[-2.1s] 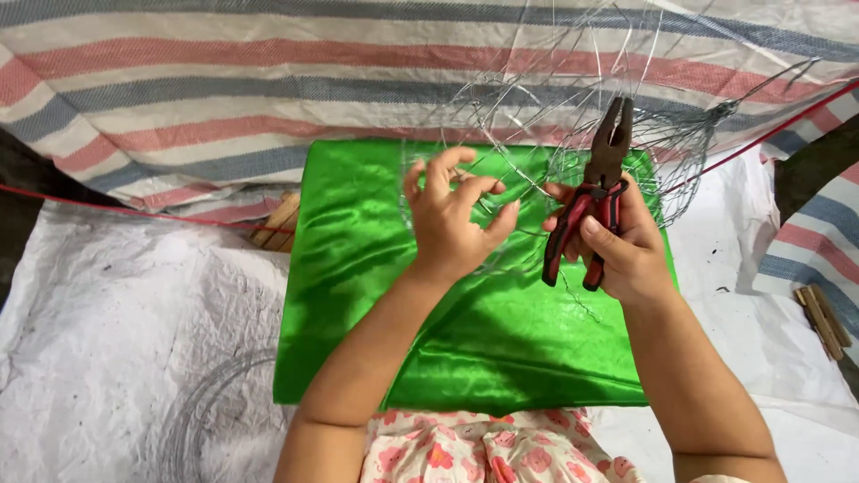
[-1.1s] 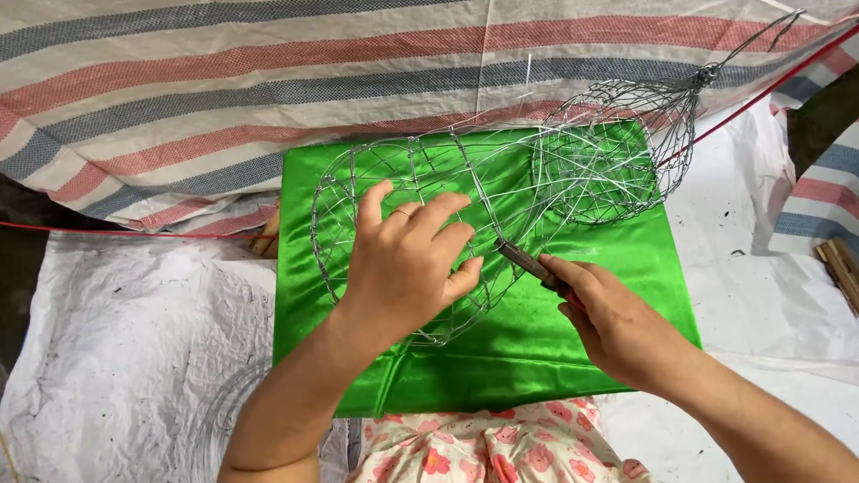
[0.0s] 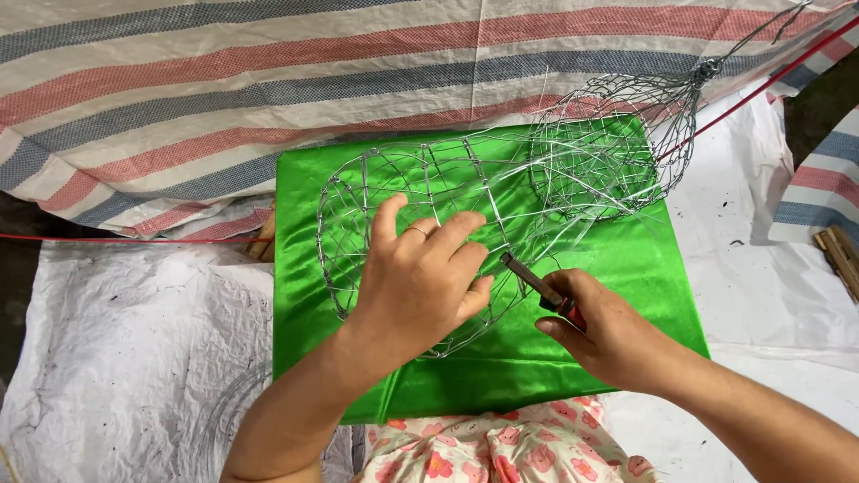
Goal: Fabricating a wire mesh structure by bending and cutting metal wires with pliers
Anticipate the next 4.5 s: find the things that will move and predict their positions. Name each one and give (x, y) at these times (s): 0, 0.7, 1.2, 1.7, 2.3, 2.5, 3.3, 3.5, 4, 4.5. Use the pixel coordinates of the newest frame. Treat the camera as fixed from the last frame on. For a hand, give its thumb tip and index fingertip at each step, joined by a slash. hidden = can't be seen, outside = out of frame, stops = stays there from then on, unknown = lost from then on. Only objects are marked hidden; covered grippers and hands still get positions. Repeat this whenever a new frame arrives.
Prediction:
red and black pliers: (553, 298) (565, 292) (571, 279) (605, 299) (583, 296) (560, 300) (562, 265) (564, 261) (561, 263) (552, 268)
open wire basket frame with loose ends: (436, 235) (446, 232) (446, 232) (454, 230) (449, 228) (450, 232) (444, 227) (448, 222) (429, 230) (430, 228)
left hand: (483, 271)/(472, 254) (497, 271)/(489, 258) (501, 267)/(491, 253) (502, 268)/(487, 243) (451, 289)/(467, 221) (451, 319)/(462, 229) (434, 313)/(442, 245) (426, 303)/(391, 276) (415, 300)/(390, 313) (417, 310)/(397, 301)
right hand: (542, 327)/(546, 291) (553, 322)/(559, 302) (563, 297)/(574, 286) (595, 331)/(566, 327) (563, 326)/(540, 264) (541, 323)/(530, 262) (546, 285)/(529, 247) (548, 281)/(533, 243) (543, 282)/(528, 245) (531, 282)/(517, 257)

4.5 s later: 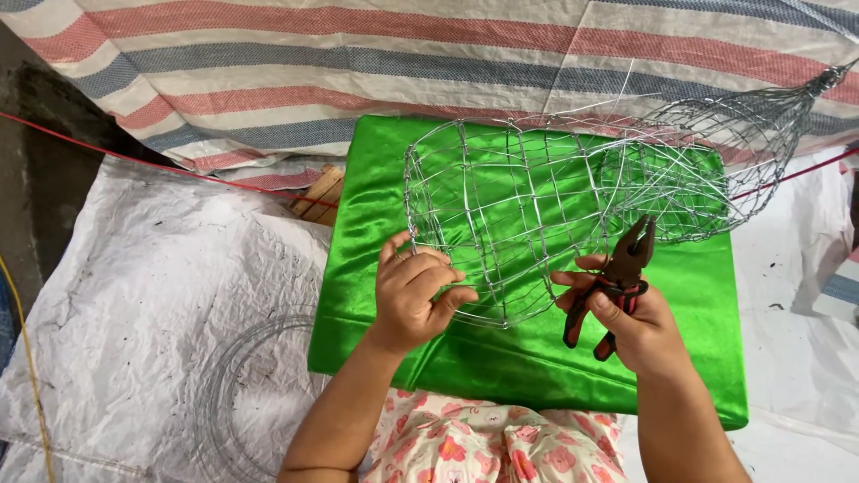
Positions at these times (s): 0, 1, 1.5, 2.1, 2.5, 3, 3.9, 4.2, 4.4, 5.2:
red and black pliers: (617, 282) (604, 283) (608, 286) (596, 302) (608, 327) (613, 302) (573, 309) (601, 322) stops
open wire basket frame with loose ends: (510, 215) (511, 210) (511, 213) (490, 215) (445, 212) (373, 178) (490, 183) (484, 183) stops
left hand: (482, 292)/(460, 280) (452, 273)/(448, 262) (453, 276)/(465, 266) (456, 284)/(432, 286) (385, 268)/(371, 269) (318, 253)/(306, 234) (417, 240)/(404, 228) (417, 241)/(410, 230) (419, 241)/(415, 229) (449, 272)/(442, 229)
right hand: (593, 291)/(581, 264) (602, 297)/(589, 254) (600, 300)/(589, 260) (560, 308)/(549, 265) (573, 330)/(568, 271) (583, 311)/(582, 271) (546, 323)/(558, 281) (590, 282)/(613, 240) (566, 268)/(595, 215) (555, 243)/(576, 201)

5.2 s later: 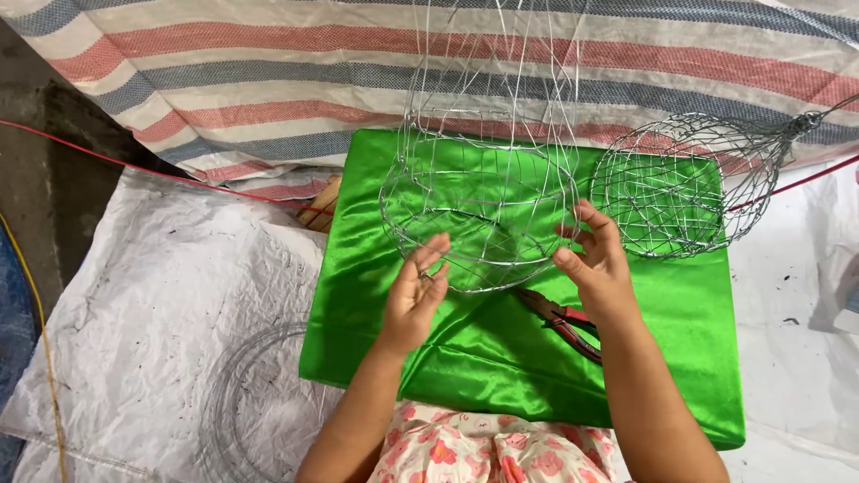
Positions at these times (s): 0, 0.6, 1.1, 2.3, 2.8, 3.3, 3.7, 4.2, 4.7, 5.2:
open wire basket frame with loose ends: (481, 195) (472, 198) (436, 220) (461, 182) (463, 180) (461, 172) (468, 176) (436, 159) (434, 157) (439, 161)
left hand: (447, 279)/(441, 238) (381, 284)/(396, 253) (393, 282)/(373, 255) (449, 189)/(435, 206) (478, 210)/(480, 172) (470, 191)/(459, 169) (482, 230)/(489, 181) (429, 167)/(413, 144) (447, 184)/(440, 170) (459, 189)/(440, 195)
right hand: (553, 251)/(575, 210) (543, 258)/(552, 253) (496, 299)/(515, 283) (473, 244)/(482, 222) (480, 245)/(488, 220) (481, 255)/(521, 221) (485, 247)/(502, 219) (492, 245)/(520, 219) (437, 238)/(452, 194) (451, 234)/(470, 219)

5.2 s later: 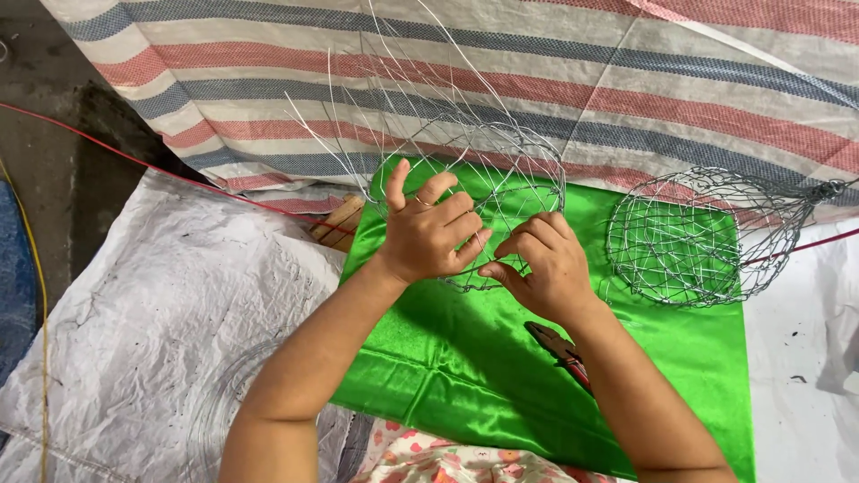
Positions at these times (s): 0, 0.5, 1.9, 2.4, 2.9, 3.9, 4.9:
open wire basket frame with loose ends: (472, 195) (488, 202) (493, 241) (491, 247) (493, 244) (492, 230) (496, 237)
left hand: (489, 222)/(470, 226) (487, 219)/(471, 177) (527, 257)/(502, 271) (534, 271)/(511, 280) (536, 282)/(521, 280) (529, 306)/(516, 294) (514, 296)/(506, 298)
right hand: (478, 264)/(497, 252) (496, 281)/(515, 271) (508, 340)/(518, 318) (555, 315)/(564, 299) (543, 299)/(546, 263) (516, 280)/(527, 261) (522, 272)/(521, 258)

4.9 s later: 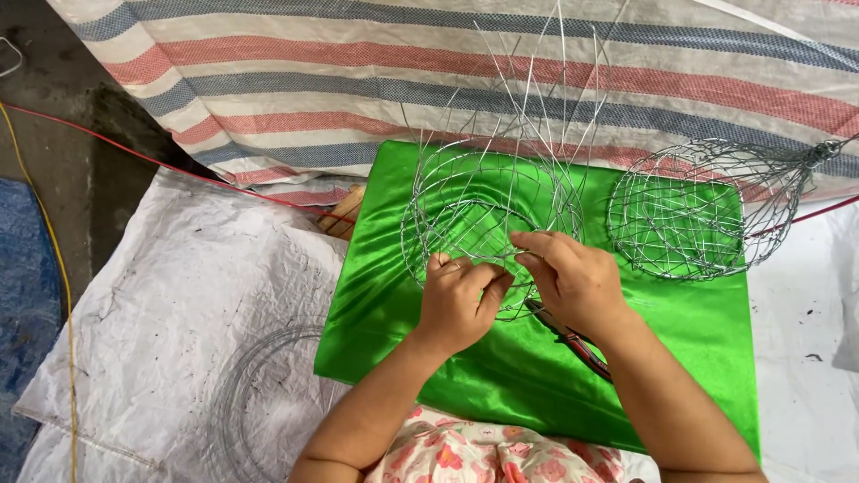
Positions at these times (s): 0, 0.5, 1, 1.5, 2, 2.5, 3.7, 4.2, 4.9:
open wire basket frame with loose ends: (493, 217) (490, 209) (489, 204) (484, 200) (486, 203) (492, 202) (491, 198) (491, 212) (492, 210)
left hand: (512, 275)/(505, 278) (489, 254)/(500, 254) (502, 286)/(483, 271) (486, 253)/(481, 267) (459, 277)/(459, 269) (469, 284)/(440, 247) (495, 223)/(490, 203) (523, 252)/(518, 250) (521, 265)/(516, 265)
right hand: (520, 251)/(518, 237) (524, 221)/(506, 210) (520, 203)/(507, 184) (512, 205)/(497, 186) (511, 210)/(504, 188) (528, 187)/(532, 164) (514, 196)/(519, 179) (540, 166)/(520, 152) (508, 211)/(517, 204)

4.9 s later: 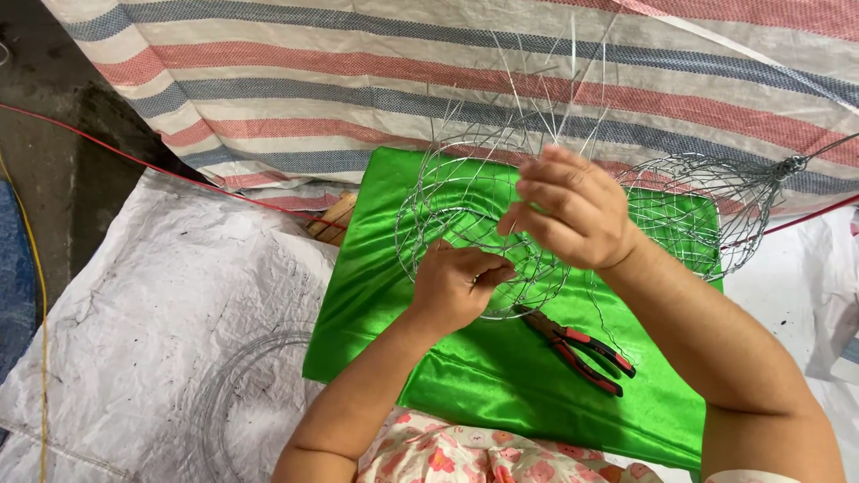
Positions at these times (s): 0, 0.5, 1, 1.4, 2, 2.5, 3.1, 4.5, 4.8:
open wire basket frame with loose ends: (486, 217) (487, 220) (485, 216) (484, 219) (495, 217) (499, 221) (497, 221) (520, 228) (519, 234)
left hand: (513, 270)/(509, 270) (507, 265)/(497, 269) (512, 264)/(507, 266) (504, 252)/(504, 253) (524, 274)/(516, 268) (534, 295)/(520, 286) (533, 284)/(523, 283) (525, 278)/(523, 304) (530, 271)/(519, 305)
right hand: (502, 216)/(510, 210) (481, 213)/(496, 203) (482, 218)/(490, 194) (524, 261)/(519, 254) (528, 270)/(526, 279) (525, 266)/(525, 279) (537, 289)/(532, 305) (535, 298)/(535, 321) (535, 295)/(533, 318)

